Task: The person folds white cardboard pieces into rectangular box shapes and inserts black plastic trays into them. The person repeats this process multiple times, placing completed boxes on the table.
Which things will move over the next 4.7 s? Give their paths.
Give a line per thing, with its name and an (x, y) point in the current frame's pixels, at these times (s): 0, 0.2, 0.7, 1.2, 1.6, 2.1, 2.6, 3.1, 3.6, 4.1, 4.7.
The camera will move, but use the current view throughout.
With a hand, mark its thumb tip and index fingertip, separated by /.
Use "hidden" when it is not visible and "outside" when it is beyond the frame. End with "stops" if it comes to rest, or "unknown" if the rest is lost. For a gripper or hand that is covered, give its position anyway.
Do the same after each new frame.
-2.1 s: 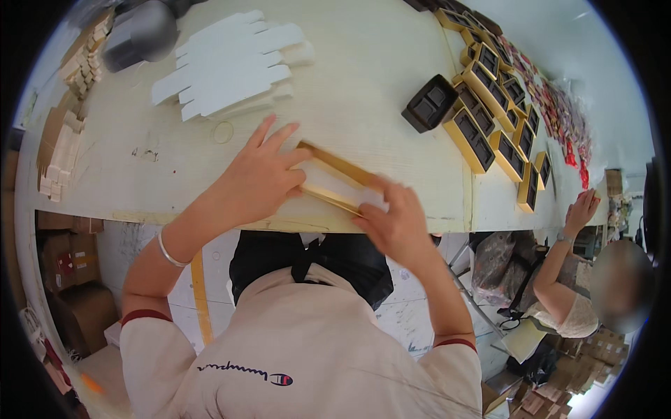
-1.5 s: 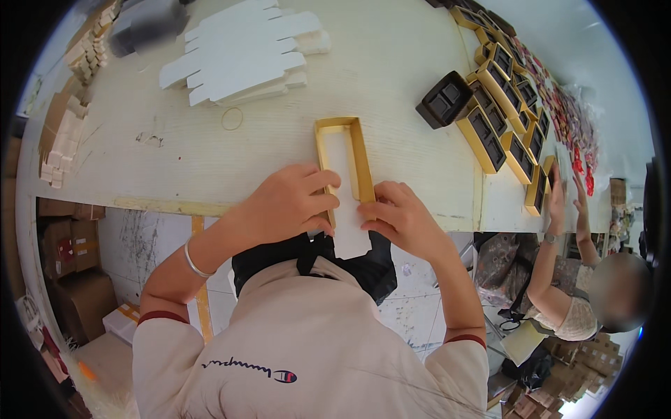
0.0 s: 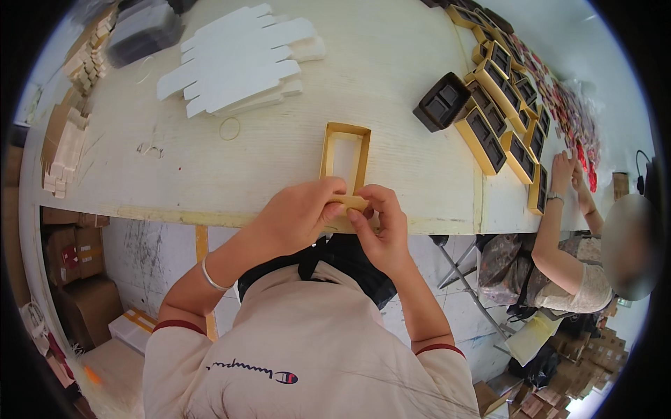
gold and white cardboard box: (344, 170) (347, 170) (354, 169) (349, 172) (338, 184) (347, 177) (354, 177) (352, 181) (351, 185) (350, 188) (350, 177)
black plastic tray: (442, 101) (442, 101) (442, 101) (442, 101) (442, 101) (442, 101) (442, 93) (355, 173) (354, 175) (351, 171) (349, 167)
left hand: (339, 207)/(339, 193) (339, 204)/(338, 192) (326, 216)/(340, 205) (322, 228)/(332, 217) (302, 190)/(341, 139) (323, 211)/(322, 152) (333, 217)/(323, 133) (335, 209)/(336, 152) (337, 204)/(340, 154) (330, 193)/(345, 150) (318, 206)/(348, 166)
right hand: (350, 211)/(357, 192) (350, 208)/(358, 189) (351, 216)/(352, 208) (350, 221)/(354, 217) (367, 223)/(358, 201) (410, 151)/(417, 122) (443, 112)/(453, 110) (406, 170)/(401, 153) (391, 189)/(377, 161) (380, 188)/(369, 167) (383, 191)/(372, 173)

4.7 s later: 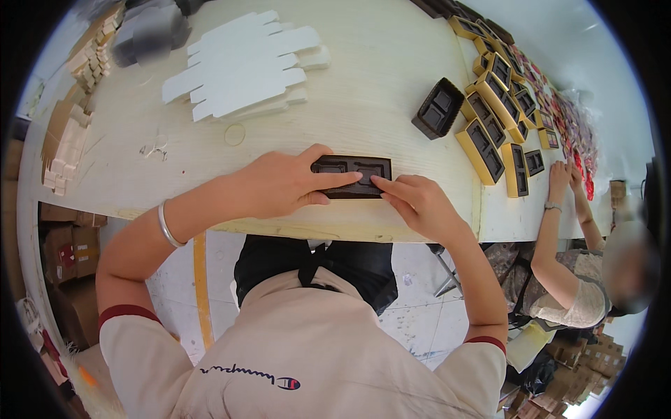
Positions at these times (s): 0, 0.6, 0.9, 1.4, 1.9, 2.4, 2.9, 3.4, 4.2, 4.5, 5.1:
gold and white cardboard box: (351, 185) (348, 183) (347, 181) (351, 184) (354, 182) (445, 53) stops
black plastic tray: (351, 176) (348, 178) (347, 177) (350, 180) (353, 178) (448, 48) stops
gold and white cardboard box: (242, 64) (242, 64) (242, 64) (242, 64) (242, 64) (238, 61) (343, 179) (346, 188) (349, 213) (336, 218) (339, 212)
left hand: (319, 214)/(350, 175) (314, 204)/(350, 178) (300, 198)/(325, 188) (316, 204)/(338, 173) (307, 203)/(323, 174) (234, 111)/(233, 90) (302, 236)/(314, 226) (326, 239)/(329, 224) (321, 210)/(328, 185) (315, 190)/(328, 175) (321, 193)/(341, 183)
right hand: (384, 200)/(373, 182) (373, 194)/(375, 181) (375, 192)/(376, 176) (352, 210)/(345, 184) (368, 200)/(354, 177) (399, 123)/(400, 89) (359, 238)/(364, 227) (353, 243)/(355, 228) (325, 242)/(331, 195) (359, 269)/(361, 251) (338, 250)/(338, 234)

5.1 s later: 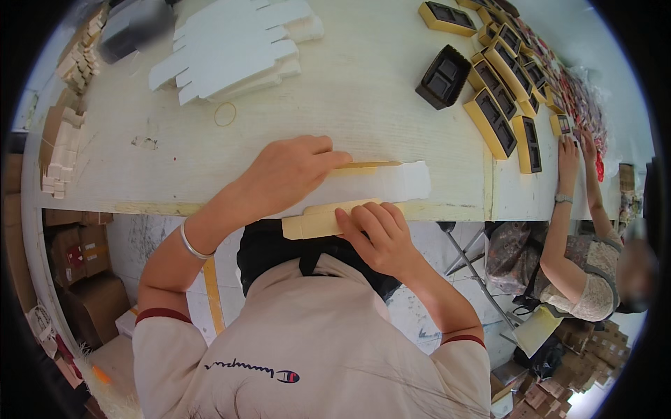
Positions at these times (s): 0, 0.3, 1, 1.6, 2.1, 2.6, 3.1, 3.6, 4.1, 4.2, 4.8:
gold and white cardboard box: (341, 190) (334, 189) (338, 170) (337, 163) (338, 162) (339, 152) (338, 151) (341, 150) (341, 149) (329, 148) (337, 158)
left hand: (321, 170)/(342, 159) (323, 171)/(343, 161) (315, 201)/(334, 182) (326, 214)/(327, 204) (331, 210)/(329, 205) (327, 199)/(332, 177) (317, 202)/(328, 191) (318, 206)/(320, 202) (315, 198)/(319, 171) (319, 198)/(324, 182) (326, 204)/(321, 198)
right hand: (341, 231)/(340, 214) (342, 215)/(346, 208) (338, 225)/(346, 217) (341, 214)/(342, 205) (350, 223)/(336, 200) (341, 201)/(349, 180) (344, 211)/(340, 190) (350, 212)/(345, 204) (363, 197)/(367, 189) (343, 216)/(340, 202) (347, 206)/(354, 201)

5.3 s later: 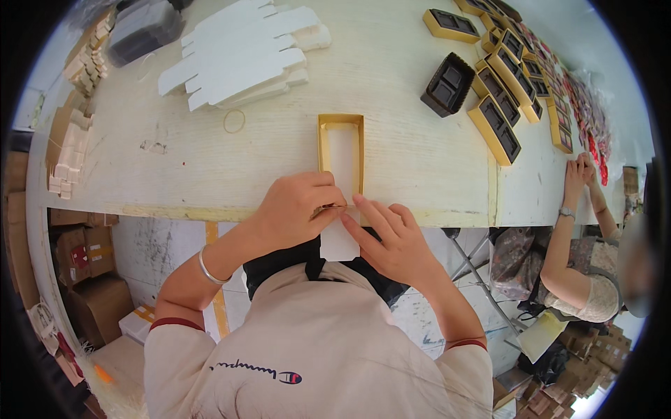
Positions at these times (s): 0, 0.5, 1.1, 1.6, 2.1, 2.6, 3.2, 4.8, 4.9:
gold and white cardboard box: (341, 166) (347, 164) (342, 162) (331, 172) (337, 184) (340, 193) (344, 203) (501, 60) (501, 60)
black plastic tray: (448, 85) (448, 85) (448, 85) (448, 85) (414, 75) (389, 170) (341, 177) (506, 57) (506, 57)
stack of black plastic trays: (447, 87) (447, 87) (447, 87) (447, 87) (414, 78) (387, 67) stops
left hand: (338, 212)/(338, 207) (343, 200)/(346, 174) (329, 214)/(328, 207) (313, 189)/(335, 141) (343, 221)/(333, 149) (341, 217)/(348, 141) (305, 207)/(322, 158) (230, 105)/(231, 85) (228, 103)/(229, 85)
right hand: (369, 231)/(352, 216) (352, 207)/(359, 186) (361, 217)/(352, 207) (414, 160)/(404, 138) (391, 103)/(402, 101) (470, 160)/(444, 145) (375, 207)/(368, 171) (484, 102)/(501, 71) (471, 108)/(487, 75)

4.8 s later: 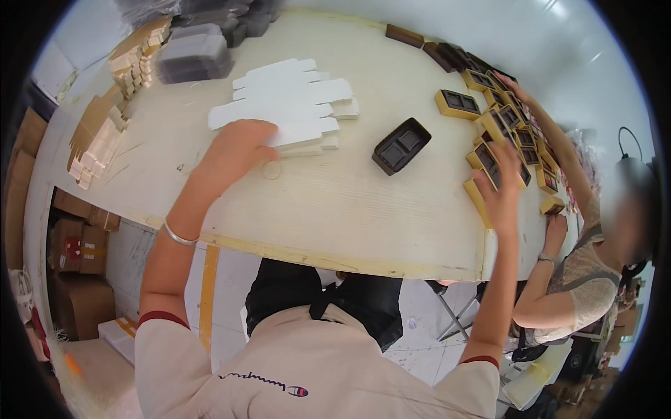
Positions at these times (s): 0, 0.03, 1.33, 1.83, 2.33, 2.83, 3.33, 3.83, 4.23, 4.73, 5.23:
gold and white cardboard box: (281, 104) (283, 103) (371, 239) (376, 239) (374, 223) (368, 225) (372, 223) (358, 255) (357, 248) (353, 244) (360, 230)
left hand: (268, 154)/(271, 136) (267, 151)/(270, 135) (280, 301)/(288, 296) (346, 287)/(354, 285) (352, 282)/(358, 268) (353, 266)/(358, 255) (354, 244)/(356, 233) (343, 231)/(364, 213) (352, 227)/(369, 213) (349, 233)/(361, 226) (353, 249)/(345, 243)
right hand: (476, 172)/(492, 145) (465, 177)/(480, 150) (443, 106)/(444, 96) (458, 104)/(464, 87) (400, 280)/(407, 246) (383, 267)/(387, 254) (382, 255)/(382, 245) (377, 300)/(377, 283) (359, 279)/(365, 268) (370, 253)/(367, 251) (367, 248)/(376, 234)

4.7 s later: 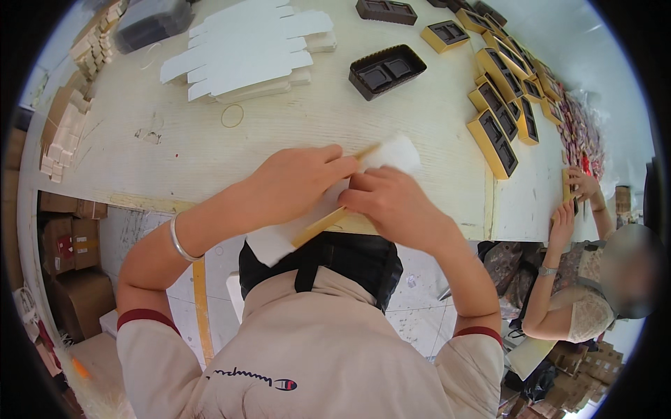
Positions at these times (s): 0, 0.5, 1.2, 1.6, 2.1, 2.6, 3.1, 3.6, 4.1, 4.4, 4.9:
gold and white cardboard box: (333, 199) (342, 181) (347, 181) (357, 176) (364, 174) (367, 169) (368, 165) (378, 161) (375, 165) (376, 164) (359, 172)
left hand: (330, 186)/(343, 177) (335, 205)/(324, 198) (313, 230)/(337, 207) (335, 242)/(332, 222) (346, 225)/(345, 214) (357, 223)/(360, 202) (357, 213)/(361, 188) (357, 207)/(363, 186) (338, 212)/(352, 202) (340, 215)/(344, 212) (319, 204)/(326, 190)
right hand: (356, 210)/(352, 207) (353, 204)/(363, 186) (379, 240)/(362, 229) (361, 234)/(369, 227) (357, 232)/(356, 214) (371, 236)/(368, 221) (375, 211)/(391, 193) (374, 205)/(373, 194) (370, 223)/(368, 208) (373, 223)/(374, 217) (403, 217)/(401, 207)

